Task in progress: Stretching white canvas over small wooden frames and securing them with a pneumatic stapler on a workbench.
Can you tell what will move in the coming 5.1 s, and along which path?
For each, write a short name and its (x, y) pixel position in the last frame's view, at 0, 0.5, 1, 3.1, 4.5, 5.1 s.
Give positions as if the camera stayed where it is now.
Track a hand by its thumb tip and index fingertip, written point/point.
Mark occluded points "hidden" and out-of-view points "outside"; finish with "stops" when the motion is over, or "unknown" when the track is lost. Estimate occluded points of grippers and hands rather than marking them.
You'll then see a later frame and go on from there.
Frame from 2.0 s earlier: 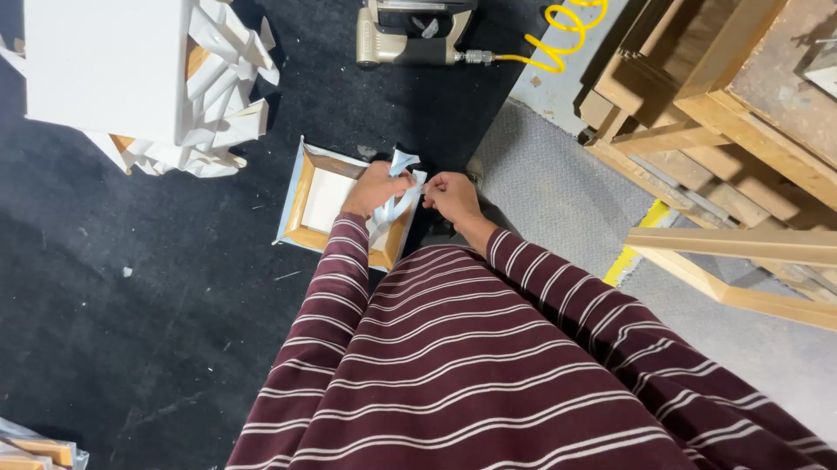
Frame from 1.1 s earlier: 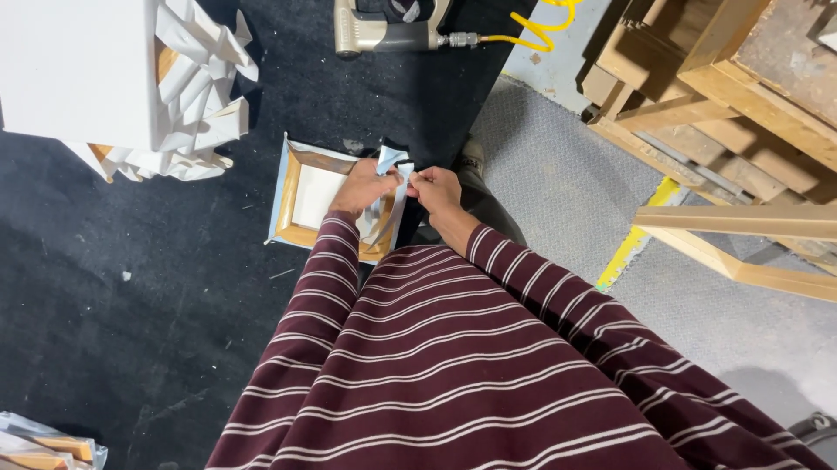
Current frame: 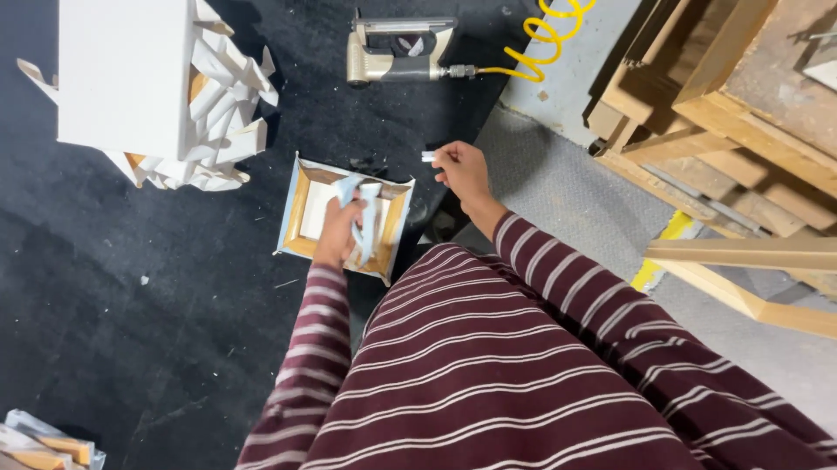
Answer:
small wooden frame with light blue-edged canvas: (343, 219) (343, 219) (343, 219) hidden (357, 192) (362, 211)
bunch of canvas offcut strips: (361, 209) (354, 250) outside hidden hidden hidden
small razor blade: (429, 157) (507, 19) outside stops
left hand: (367, 195)/(360, 195) (363, 243)/(345, 227) (392, 1)/outside outside (425, 158)/(399, 164) (365, 154)/(366, 167)
right hand: (436, 156)/(436, 157) (514, 9)/(508, 7) outside outside (434, 149)/(418, 135) (377, 133)/(379, 139)

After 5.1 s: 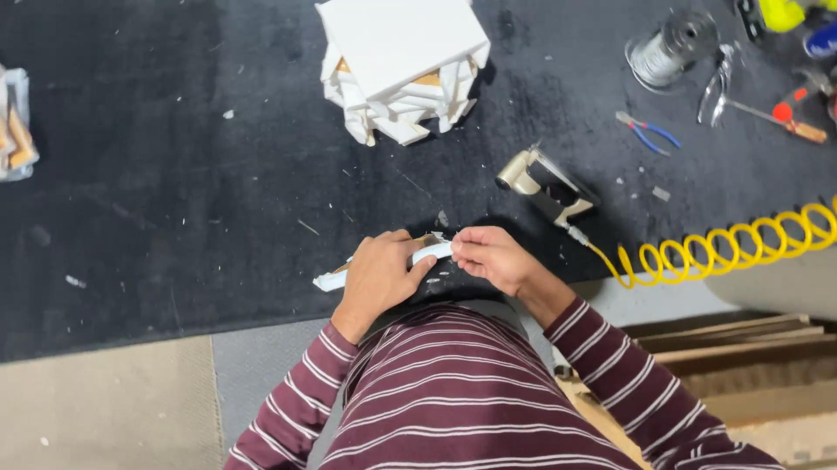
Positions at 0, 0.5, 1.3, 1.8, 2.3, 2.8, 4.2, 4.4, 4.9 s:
small wooden frame with light blue-edged canvas: (386, 264) (383, 245) (390, 234) (393, 224) (391, 226) (392, 224) (395, 223) (398, 225) (466, 209)
pneumatic stapler with yellow coiled hose: (545, 185) (545, 185) (548, 182) (543, 221) (517, 235) (517, 234) (512, 241) (521, 236) (568, 186)
left hand: (437, 258)/(427, 259) (458, 236)/(454, 221) (454, 214)/(447, 214) (451, 211)/(445, 210) (453, 214)/(446, 211) (457, 215)/(453, 208) (461, 215)/(456, 206) (466, 239)/(460, 195) (427, 226)/(420, 212)
right hand: (452, 246)/(449, 249) (445, 226)/(443, 222) (522, 212)/(543, 178) (555, 197)/(541, 228) (524, 210)/(509, 234) (521, 201)/(524, 243) (518, 215)/(504, 247) (523, 204)/(518, 244) (552, 207)/(570, 185)

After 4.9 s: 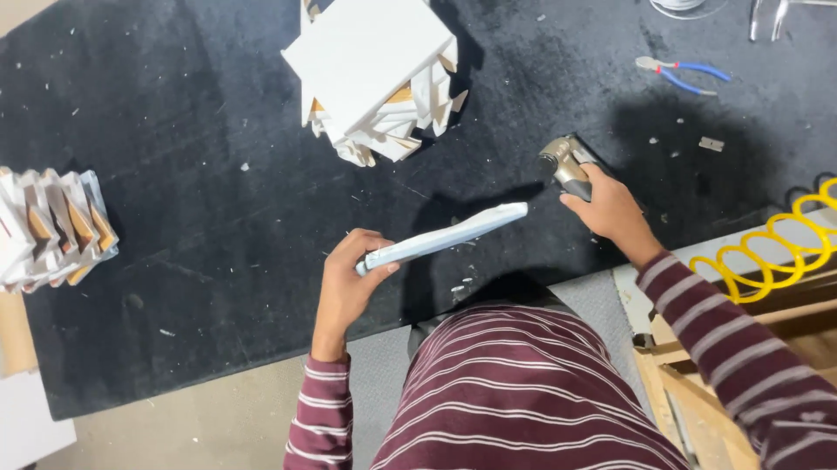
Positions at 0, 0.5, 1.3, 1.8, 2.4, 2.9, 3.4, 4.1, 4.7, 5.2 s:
small wooden frame with light blue-edged canvas: (442, 239) (428, 254) (432, 265) (429, 253) (425, 251) (429, 247) (431, 243) (427, 253) (459, 221) (428, 241)
pneumatic stapler with yellow coiled hose: (575, 170) (579, 178) (579, 178) (579, 178) (569, 170) (575, 226) (566, 221) (564, 229) (582, 163) (575, 164)
left hand: (403, 266)/(396, 251) (391, 284)/(387, 274) (505, 242)/(500, 226) (500, 226)/(502, 221) (497, 215)/(495, 212) (498, 218)/(494, 213) (502, 218)/(490, 220) (487, 235)/(485, 207) (433, 250)/(433, 228) (405, 266)/(409, 244)
right hand: (561, 196)/(581, 166) (510, 205)/(510, 203) (500, 231)/(497, 229) (548, 213)/(551, 199) (557, 207)/(571, 172) (591, 207)/(597, 248) (573, 202)/(581, 244) (570, 208)/(572, 242) (557, 181)/(583, 157) (488, 220)/(488, 217)

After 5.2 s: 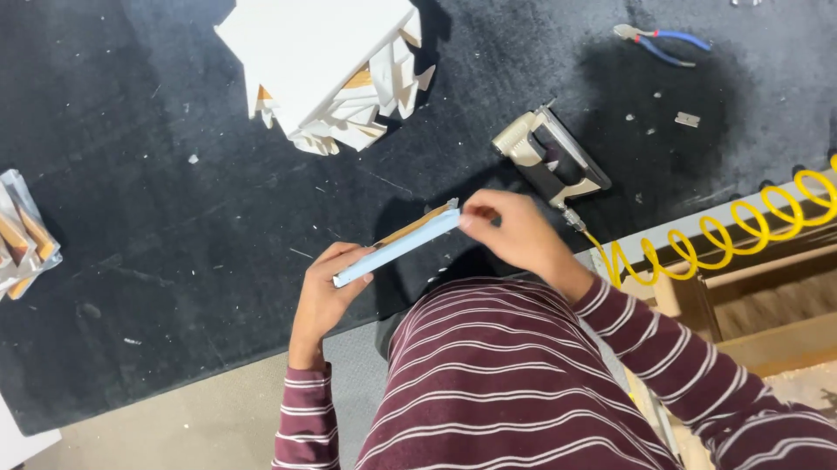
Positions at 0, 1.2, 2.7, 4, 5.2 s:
pneumatic stapler with yellow coiled hose: (549, 154) (549, 154) (543, 224) (568, 229) (536, 228)
left hand: (375, 275)/(377, 250) (463, 213)/(459, 213) (465, 222)/(459, 210) (455, 207)/(451, 205) (467, 215)/(459, 210)
right hand: (461, 221)/(461, 217) (502, 195)/(509, 175) (548, 210)/(556, 253) (591, 214)/(578, 259) (546, 207)/(552, 252)

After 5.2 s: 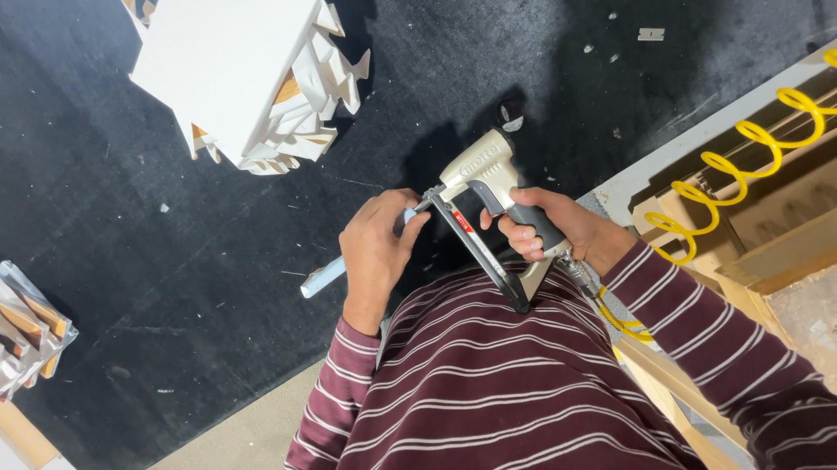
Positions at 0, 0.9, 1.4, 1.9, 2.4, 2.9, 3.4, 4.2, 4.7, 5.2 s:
small wooden frame with light blue-edged canvas: (361, 252) (383, 241) (387, 249) (377, 261) (376, 263) (374, 268) (365, 269) (371, 276) (368, 265) (370, 259)
pneumatic stapler with yellow coiled hose: (497, 211) (518, 138) (520, 108) (515, 122) (515, 122) (515, 122) (515, 122) (515, 122) (518, 150) (514, 202)
left hand: (427, 211)/(417, 209) (384, 252)/(370, 239) (350, 284)/(348, 265) (349, 291)/(346, 272) (349, 298)/(340, 271) (451, 242)/(454, 227) (443, 228)/(448, 227) (444, 251)/(446, 232) (431, 223)/(427, 208) (433, 219)/(427, 205)
right hand: (509, 181)/(526, 227) (520, 166)/(516, 151) (505, 136)/(512, 100) (430, 214)/(442, 225) (443, 223)/(454, 237) (447, 230)/(451, 231) (520, 241)/(525, 252) (509, 172)/(519, 128) (507, 137)/(508, 150) (512, 171)/(521, 211)

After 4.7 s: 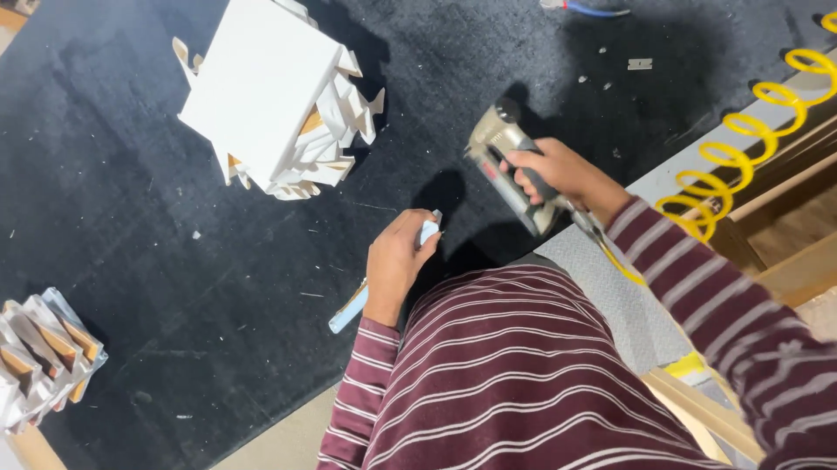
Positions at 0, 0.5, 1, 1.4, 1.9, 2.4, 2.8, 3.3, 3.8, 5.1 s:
small wooden frame with light blue-edged canvas: (379, 275) (380, 269) (376, 270) (376, 266) (379, 265) (378, 267) (375, 265) stops
pneumatic stapler with yellow coiled hose: (517, 167) (512, 210) (503, 210) (502, 210) (504, 208) (515, 202) (515, 201) (513, 202) (496, 199) (496, 207)
left hand: (438, 235)/(433, 222) (439, 231)/(433, 219) (436, 221)/(431, 217) (438, 217)/(436, 215) (426, 212)/(427, 219) (431, 217)/(433, 215) (424, 209)/(431, 215) (422, 210)/(416, 201) (427, 215)/(417, 201) (431, 220)/(425, 214)
right hand: (506, 157)/(508, 169) (510, 184)/(521, 221) (499, 192)/(511, 218) (500, 195)/(508, 218) (500, 187)/(511, 218) (518, 174)/(534, 214) (523, 178)/(536, 217) (521, 177)/(536, 216) (496, 179)/(510, 214) (500, 184)/(514, 215)

